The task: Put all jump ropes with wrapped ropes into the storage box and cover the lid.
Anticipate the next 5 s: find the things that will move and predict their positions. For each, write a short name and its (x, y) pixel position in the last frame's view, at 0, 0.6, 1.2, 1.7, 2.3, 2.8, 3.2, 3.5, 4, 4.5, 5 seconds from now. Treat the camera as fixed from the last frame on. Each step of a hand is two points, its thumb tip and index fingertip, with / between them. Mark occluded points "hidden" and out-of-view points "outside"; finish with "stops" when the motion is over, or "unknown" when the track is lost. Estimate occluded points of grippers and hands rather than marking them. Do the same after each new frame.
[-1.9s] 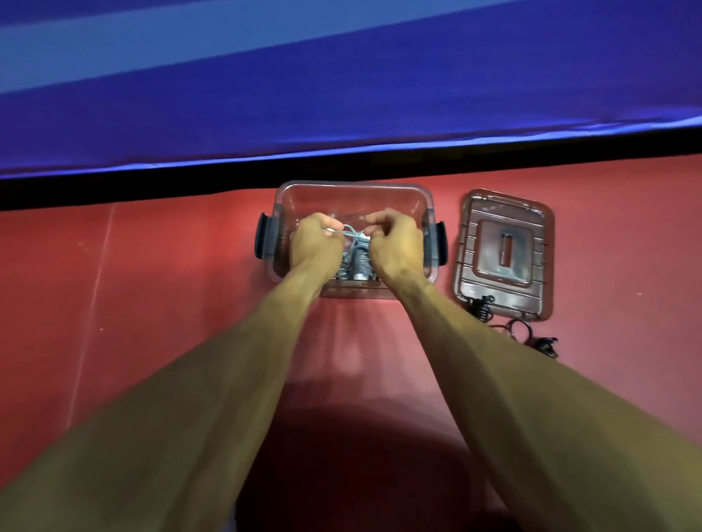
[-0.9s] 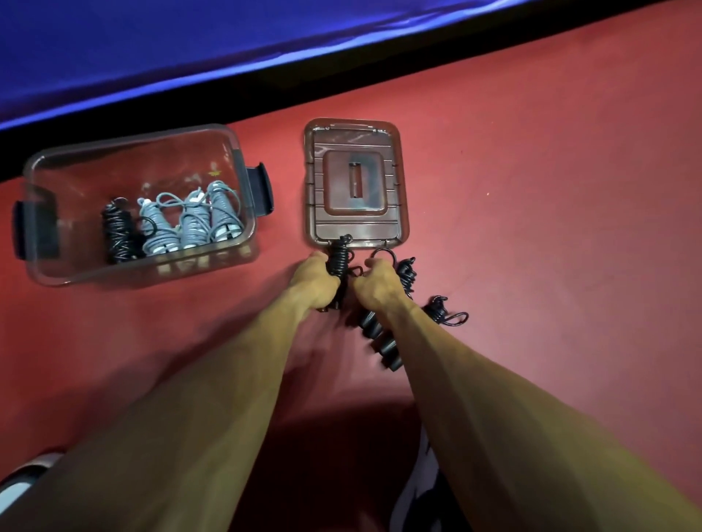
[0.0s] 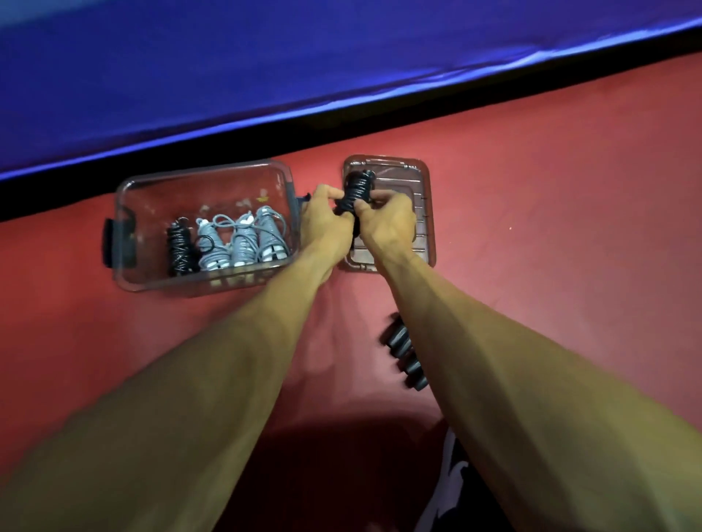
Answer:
black wrapped jump rope: (354, 200) (208, 221) (180, 232) stops
black wrapped jump rope: (396, 331) (396, 331) (396, 331) (423, 318) (398, 290) (299, 211) (187, 212) (188, 217) (202, 226) (208, 232) (208, 232)
black wrapped jump rope: (415, 370) (415, 370) (415, 370) (415, 370) (415, 370) (415, 370) hidden hidden hidden hidden (437, 339)
left hand: (345, 215)/(347, 196) (163, 234)/(180, 212) (277, 219)/(293, 209) (402, 318)/(398, 291) (412, 308)/(397, 297) (324, 228)/(327, 217) (225, 229)/(206, 210) (215, 240)/(187, 212) (198, 225)/(179, 207) (304, 225)/(315, 225) (451, 362)/(429, 326)
right hand: (359, 204)/(366, 200) (205, 226)/(199, 214) (339, 227)/(326, 216) (426, 314)/(430, 312) (419, 290)/(408, 280) (325, 160)/(296, 199) (216, 183)/(224, 220) (209, 220)/(209, 234) (215, 180)/(224, 206) (328, 214)/(317, 238) (466, 343)/(476, 331)

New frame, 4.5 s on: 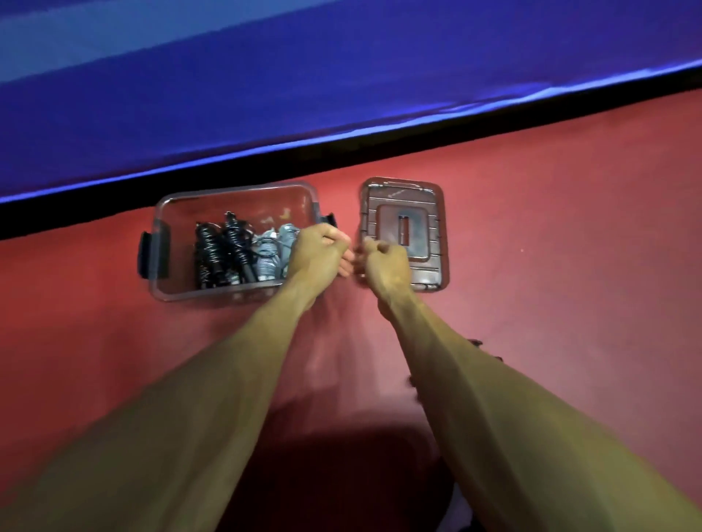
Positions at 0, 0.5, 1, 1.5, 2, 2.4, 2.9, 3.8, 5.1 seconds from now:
black wrapped jump rope: hidden (452, 360) (443, 349) (352, 218) (250, 223) (274, 251) stops
translucent brown box lid: (404, 233) (404, 233) (404, 233) (404, 233) (404, 233) (404, 233) (404, 233) (418, 231) (148, 140)
left hand: (338, 246)/(349, 246) (472, 384)/(449, 347) (465, 370)/(451, 343) (375, 233)/(349, 213) (263, 238)/(252, 220) (267, 230)/(273, 217) (361, 263)/(376, 258) (387, 285)/(403, 253) (169, 192)/(156, 169)
right hand: (360, 237)/(348, 259) (486, 365)/(495, 354) (471, 351)/(463, 336) (375, 195)/(358, 246) (284, 226)/(279, 224) (313, 227)/(294, 225) (398, 284)/(389, 280) (410, 271)/(417, 261) (134, 136)/(144, 125)

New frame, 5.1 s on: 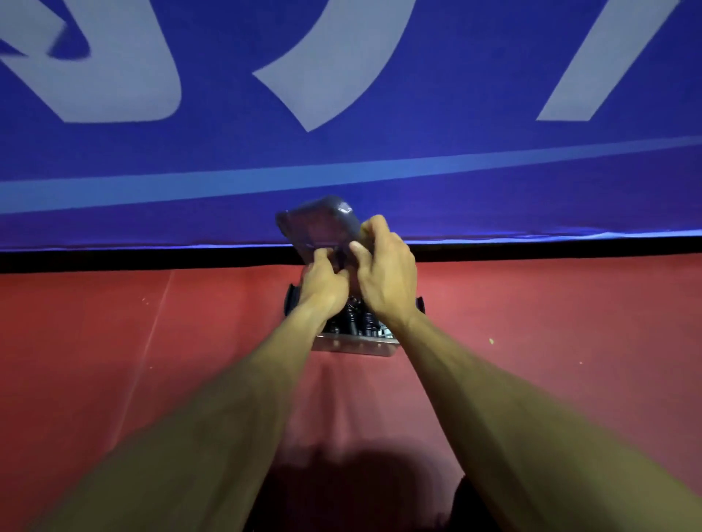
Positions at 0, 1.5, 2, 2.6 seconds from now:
translucent brown box lid: (326, 233) (353, 308) (352, 308) (343, 320)
left hand: (347, 268)/(338, 253) (301, 312)/(291, 299) (299, 300)/(287, 306) (288, 313)/(280, 315)
right hand: (356, 243)/(363, 239) (402, 303)/(405, 291) (419, 300)/(403, 299) (404, 315)/(401, 315)

